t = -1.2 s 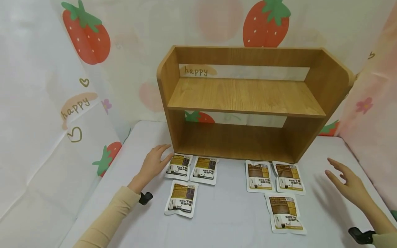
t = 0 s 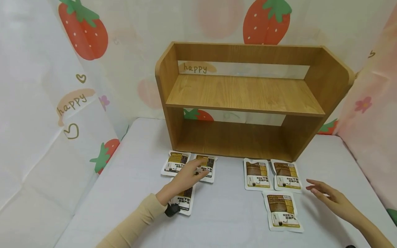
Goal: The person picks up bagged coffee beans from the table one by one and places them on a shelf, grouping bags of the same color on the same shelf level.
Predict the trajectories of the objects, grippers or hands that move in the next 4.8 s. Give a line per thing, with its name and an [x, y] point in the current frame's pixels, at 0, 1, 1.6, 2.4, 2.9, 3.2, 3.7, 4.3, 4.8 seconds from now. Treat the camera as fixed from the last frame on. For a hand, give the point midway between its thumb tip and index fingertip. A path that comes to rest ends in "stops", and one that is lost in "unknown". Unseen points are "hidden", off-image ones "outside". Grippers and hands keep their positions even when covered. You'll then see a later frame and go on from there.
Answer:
white and brown coffee bag: [283, 211] [283, 211] [283, 211] [283, 211] [282, 212] [282, 209] [282, 199] [280, 183] [279, 173]
left hand: [205, 163] [235, 186] [250, 194] [261, 196] [262, 198] [262, 197] [263, 193] [263, 181] [263, 172]
right hand: [299, 182] [289, 193] [283, 196] [282, 199] [283, 199] [284, 197] [285, 189] [282, 181] [280, 173]

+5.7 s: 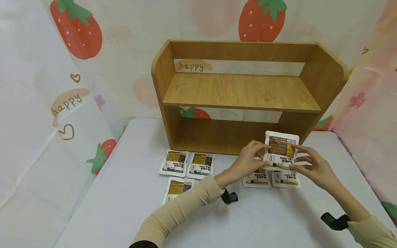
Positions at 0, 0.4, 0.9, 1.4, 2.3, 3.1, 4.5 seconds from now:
white and brown coffee bag: [281, 152] [285, 142] [289, 130] [292, 123] [294, 108] [296, 99] [290, 94]
left hand: [263, 153] [266, 145] [269, 135] [273, 128] [274, 118] [280, 110] [278, 102]
right hand: [283, 153] [287, 145] [291, 136] [294, 132] [294, 121] [295, 111] [291, 102]

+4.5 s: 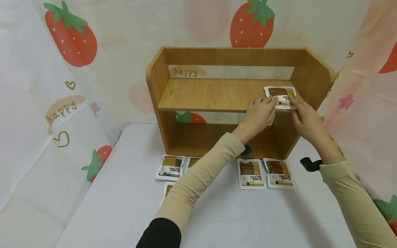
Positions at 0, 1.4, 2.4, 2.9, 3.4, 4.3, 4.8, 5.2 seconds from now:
left hand: [270, 105] [271, 128] [267, 150] [267, 160] [265, 163] [266, 166] [264, 167] [263, 165]
right hand: [282, 105] [287, 118] [285, 140] [280, 150] [279, 156] [279, 169] [277, 168] [276, 165]

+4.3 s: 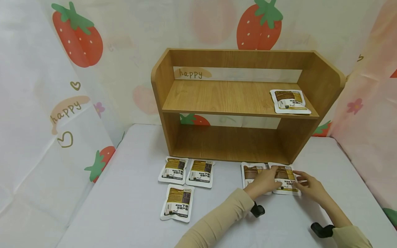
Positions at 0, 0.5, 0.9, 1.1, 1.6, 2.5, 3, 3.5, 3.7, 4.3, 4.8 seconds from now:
white and brown coffee bag: [285, 179] [284, 175] [282, 172] [281, 171] [275, 168] [261, 165] [253, 162] [249, 158] [247, 156] [244, 152] [243, 147]
left hand: [271, 171] [269, 172] [268, 170] [266, 168] [261, 167] [247, 165] [240, 162] [235, 159] [234, 158] [230, 155] [228, 150]
right hand: [284, 174] [283, 172] [281, 169] [280, 169] [275, 168] [262, 164] [255, 162] [251, 160] [250, 158] [247, 155] [247, 150]

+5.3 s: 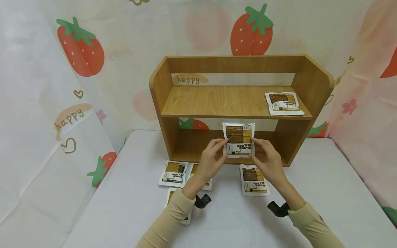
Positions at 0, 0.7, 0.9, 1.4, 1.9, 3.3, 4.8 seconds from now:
white and brown coffee bag: [239, 140] [240, 125] [240, 121] [240, 113] [238, 106] [234, 101] [235, 102]
left hand: [224, 145] [225, 133] [225, 130] [227, 125] [228, 117] [225, 109] [227, 119]
right hand: [244, 145] [245, 133] [246, 129] [245, 125] [244, 116] [238, 109] [242, 120]

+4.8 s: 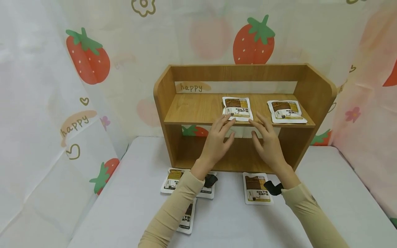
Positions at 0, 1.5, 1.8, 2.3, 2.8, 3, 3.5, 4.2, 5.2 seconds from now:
white and brown coffee bag: [257, 188] [257, 188] [257, 188] [257, 188] [257, 188] [256, 187] [251, 183] [240, 175] [223, 168]
left hand: [230, 126] [236, 159] [237, 166] [239, 175] [242, 181] [242, 182] [238, 181] [228, 176] [212, 170]
right hand: [245, 126] [258, 157] [259, 163] [262, 173] [259, 179] [258, 180] [252, 181] [243, 176] [226, 171]

